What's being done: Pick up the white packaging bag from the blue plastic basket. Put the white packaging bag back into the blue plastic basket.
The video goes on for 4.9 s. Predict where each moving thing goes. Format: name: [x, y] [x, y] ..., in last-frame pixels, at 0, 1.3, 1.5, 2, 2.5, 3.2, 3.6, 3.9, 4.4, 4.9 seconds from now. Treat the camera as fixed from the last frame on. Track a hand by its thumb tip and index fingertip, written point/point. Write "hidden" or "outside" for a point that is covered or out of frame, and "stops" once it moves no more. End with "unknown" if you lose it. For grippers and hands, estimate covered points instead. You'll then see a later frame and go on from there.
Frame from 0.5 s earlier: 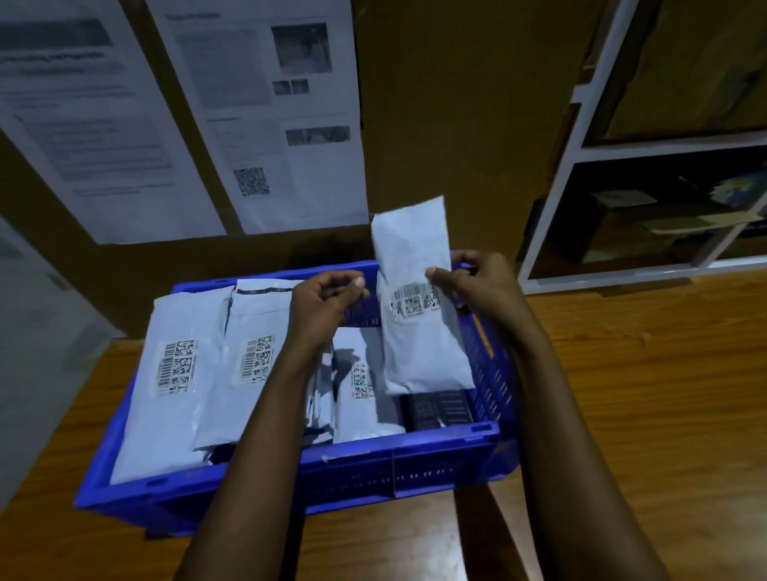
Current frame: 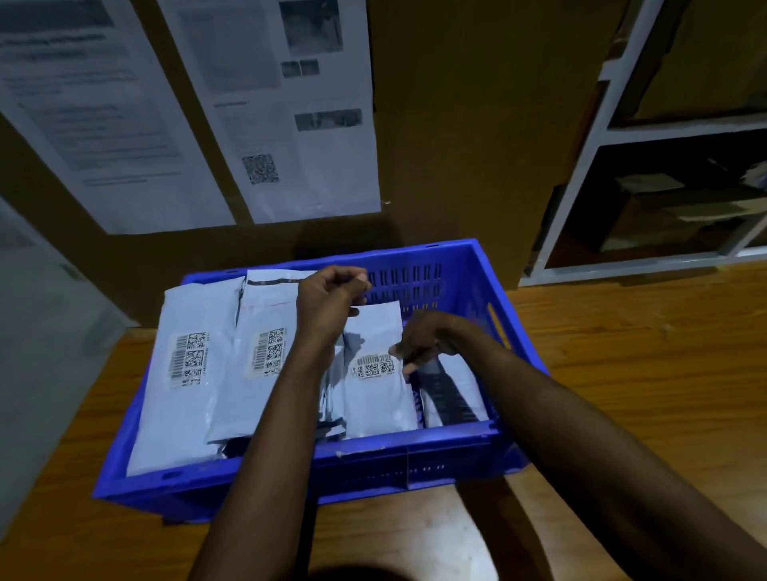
white packaging bag with barcode label: [375, 369] [390, 382] stops
white packaging bag with yellow-marked label: [448, 386] [448, 386] [448, 386] [439, 371] [466, 319] [478, 279] [460, 275] [469, 286] [500, 247] [474, 254]
left hand: [361, 279]/[363, 276] [381, 293]/[381, 290] [385, 298]/[384, 296] [396, 312]/[396, 312] [402, 286]/[400, 308] [386, 276]/[369, 253] [354, 256]/[342, 245] [357, 260]/[347, 246] [363, 261]/[350, 230] [360, 262]/[356, 263]
right hand: [401, 356]/[404, 360] [398, 326]/[392, 319] [423, 357]/[414, 328] [425, 374]/[420, 321] [452, 256]/[477, 260] [555, 238]/[546, 254] [522, 299]/[533, 226] [512, 303]/[509, 264] [522, 276]/[527, 256] [535, 259]/[522, 262]

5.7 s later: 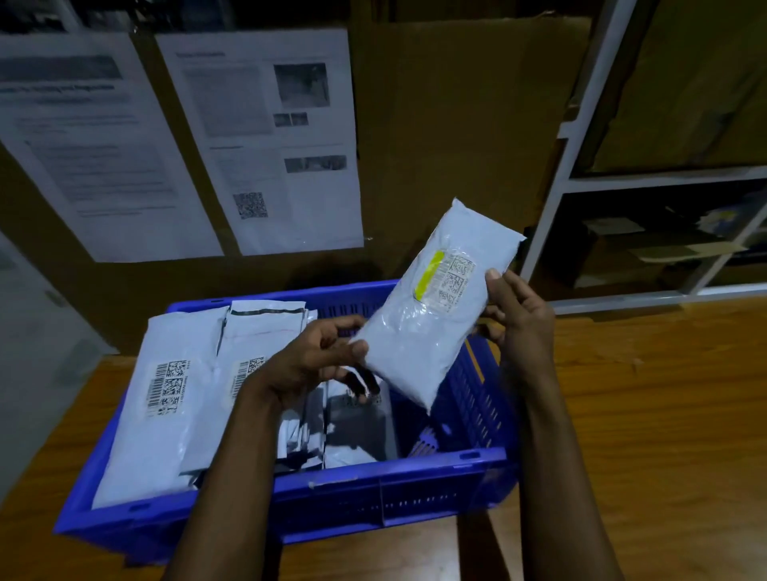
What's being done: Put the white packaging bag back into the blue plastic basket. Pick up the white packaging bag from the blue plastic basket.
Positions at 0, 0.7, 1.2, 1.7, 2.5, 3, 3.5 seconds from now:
white packaging bag with yellow-marked label: [439, 300] [392, 326] [387, 332] [364, 392] [363, 411] [353, 401] [356, 399]
left hand: [377, 344]/[387, 335] [363, 308]/[359, 293] [347, 308]/[350, 299] [319, 335]/[321, 327] [362, 369]/[366, 359] [355, 403]/[356, 398] [355, 403]/[357, 394]
right hand: [487, 276]/[481, 268] [421, 315]/[419, 303] [404, 328]/[410, 316] [379, 373]/[390, 367] [378, 376]/[378, 373] [384, 395]/[380, 410] [390, 378]/[392, 381]

